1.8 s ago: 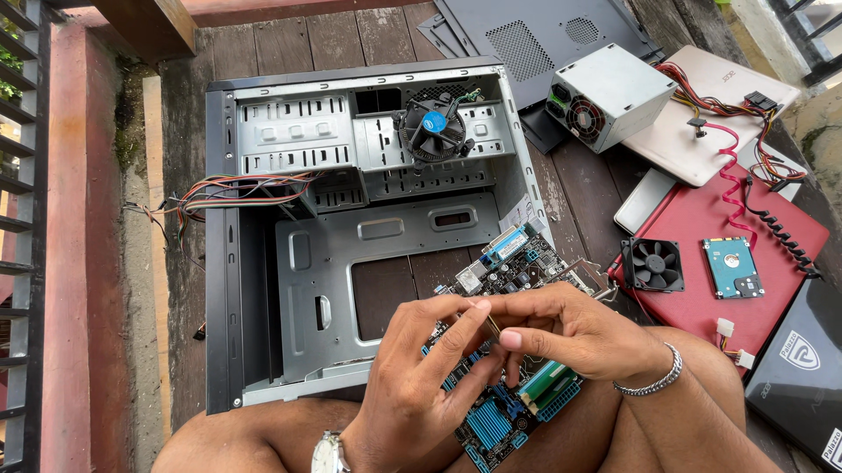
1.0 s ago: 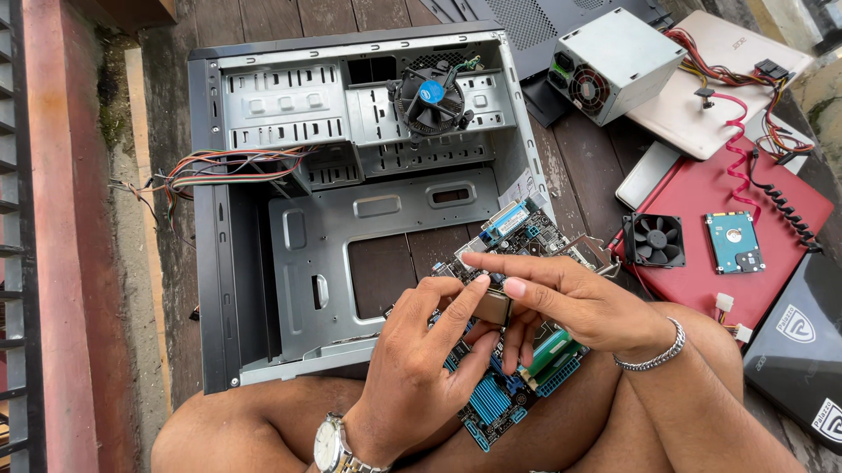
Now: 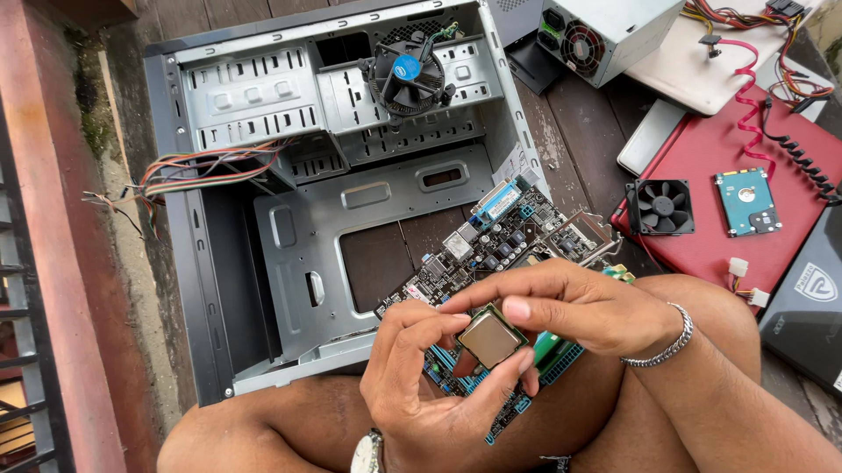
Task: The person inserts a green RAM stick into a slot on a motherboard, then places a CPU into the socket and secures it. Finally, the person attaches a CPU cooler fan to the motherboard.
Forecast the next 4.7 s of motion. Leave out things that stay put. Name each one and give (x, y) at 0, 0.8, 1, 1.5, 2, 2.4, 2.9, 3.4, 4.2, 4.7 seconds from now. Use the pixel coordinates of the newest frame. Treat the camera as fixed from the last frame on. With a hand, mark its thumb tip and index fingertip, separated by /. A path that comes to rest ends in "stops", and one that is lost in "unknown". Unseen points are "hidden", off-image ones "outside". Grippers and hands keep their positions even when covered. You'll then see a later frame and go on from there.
left hand: (528, 342)/(462, 324) (515, 331)/(452, 351) (516, 332)/(452, 354) (520, 329)/(451, 356) (529, 336)/(454, 357) stops
right hand: (505, 306)/(445, 311) (484, 311)/(427, 326) (485, 311)/(428, 326) (485, 307)/(432, 330) (484, 311)/(436, 331) (485, 314)/(438, 328) (485, 315)/(440, 329) stops

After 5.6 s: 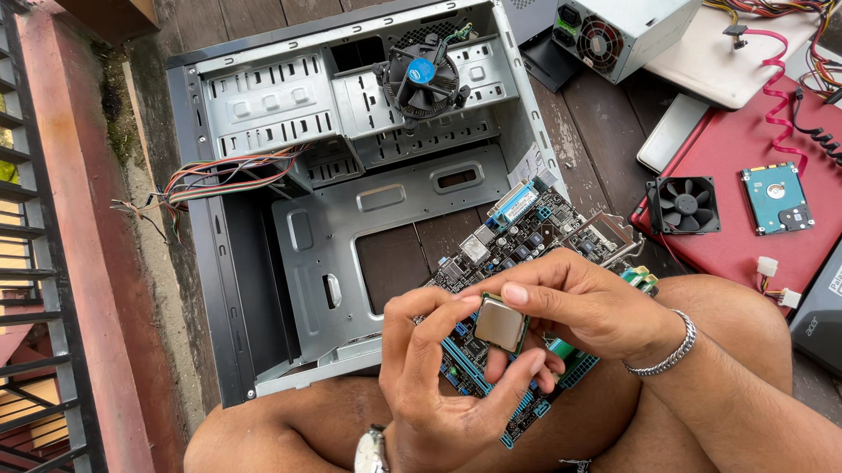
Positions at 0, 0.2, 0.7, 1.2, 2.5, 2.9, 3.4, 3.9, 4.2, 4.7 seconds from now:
square CPU chip: (500, 323) (503, 318) (490, 324) (478, 309) (485, 310) (485, 310) (486, 310) (485, 307) stops
left hand: (533, 342)/(468, 304) (518, 344)/(488, 286) (509, 339)/(484, 295) (485, 317)/(477, 294) (485, 313)/(481, 293) (488, 317)/(482, 296) (492, 319)/(485, 297) (490, 314)/(481, 291) stops
right hand: (503, 292)/(451, 309) (507, 279)/(492, 325) (502, 296)/(449, 313) (495, 297)/(514, 311) (491, 313)/(507, 331) (491, 310)/(513, 329) (488, 304)/(507, 323) (485, 304)/(505, 321) (494, 301)/(510, 320) (490, 310)/(508, 326)

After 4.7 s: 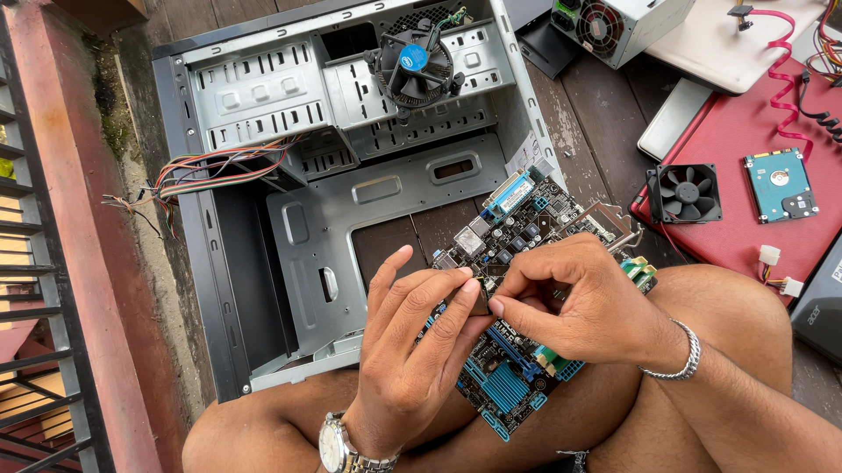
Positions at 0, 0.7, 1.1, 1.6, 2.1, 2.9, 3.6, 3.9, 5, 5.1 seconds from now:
right hand: (487, 304)/(506, 320) (487, 294)/(505, 312) (487, 294)/(504, 313) (485, 293)/(503, 310) (486, 291)/(503, 310) (491, 305)/(505, 325) (490, 304)/(509, 321) (497, 267)/(514, 286) (528, 231)/(527, 243) (529, 232)/(527, 244)

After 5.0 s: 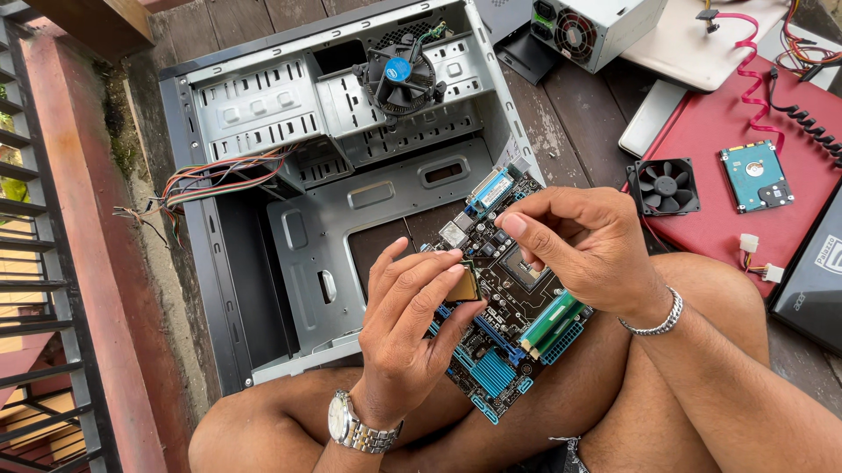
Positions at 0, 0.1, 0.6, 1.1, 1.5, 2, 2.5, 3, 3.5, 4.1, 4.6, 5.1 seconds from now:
square CPU chip: (463, 284) (462, 284) (474, 280) (473, 276) (474, 281) (474, 275) (472, 271) (473, 271) (464, 269) (474, 271) (475, 272) (480, 276)
left hand: (483, 300)/(460, 273) (482, 298)/(460, 272) (483, 303)/(469, 274) (483, 305)/(458, 260) (475, 298)/(449, 269) (473, 298)/(448, 272) (470, 294)/(446, 277) (473, 291)/(448, 266) (465, 284)/(439, 265) (481, 283)/(454, 258) (483, 284)/(455, 263) (486, 287)/(461, 268)
right hand: (506, 220)/(506, 232) (506, 221)/(506, 234) (470, 292)/(452, 286) (476, 314)/(467, 265) (477, 320)/(456, 266) (478, 316)/(451, 261) (482, 312)/(451, 251) (483, 298)/(454, 251) (493, 281)/(463, 233) (504, 245)/(489, 220) (505, 234)/(494, 216) (505, 225)/(499, 217)

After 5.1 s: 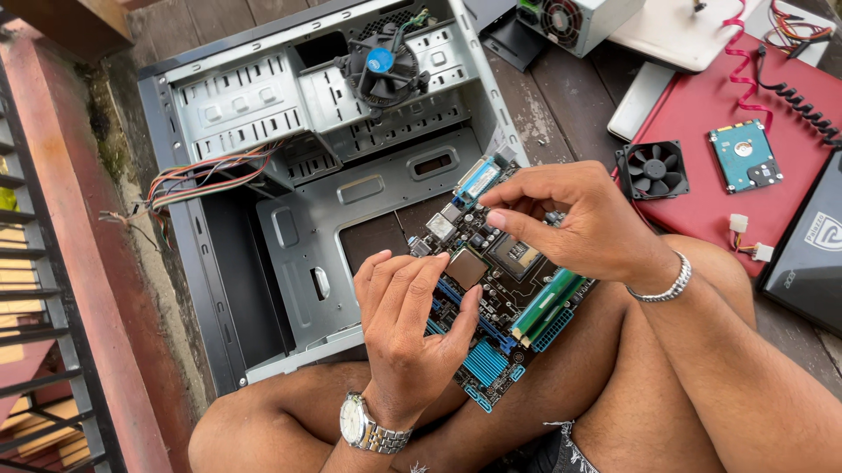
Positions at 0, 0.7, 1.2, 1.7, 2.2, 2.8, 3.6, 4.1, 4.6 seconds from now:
square CPU chip: (466, 269) (492, 264) (512, 251) (519, 249) (515, 249) stops
left hand: (472, 280)/(447, 261) (508, 280)/(487, 260) (532, 266)/(510, 243) (543, 266)/(517, 245) (539, 265)/(516, 247) (536, 265)/(510, 246) (533, 268)/(509, 250) (532, 269)/(518, 254) (539, 272)/(522, 258)
right hand: (490, 217)/(484, 209) (546, 146)/(545, 148) (540, 156)/(548, 174) (534, 164)/(536, 177) (530, 168)/(541, 182) (528, 171)/(539, 185) stops

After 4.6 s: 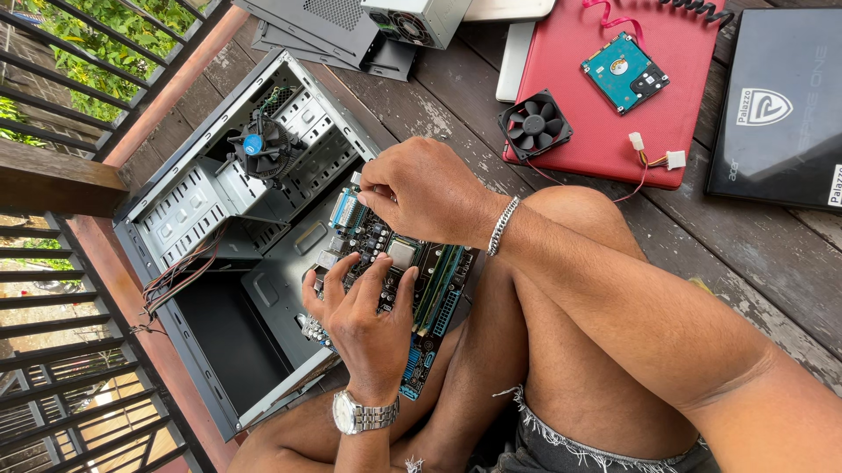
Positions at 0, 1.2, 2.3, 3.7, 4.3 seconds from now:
left hand: (413, 268)/(391, 262) (298, 301)/(287, 299) (314, 298)/(309, 300) (427, 359)/(296, 278) (428, 352)/(296, 274)
right hand: (363, 196)/(386, 201) (381, 277)/(376, 245) (406, 235)/(401, 226) (444, 329)/(388, 275) (439, 324)/(395, 288)

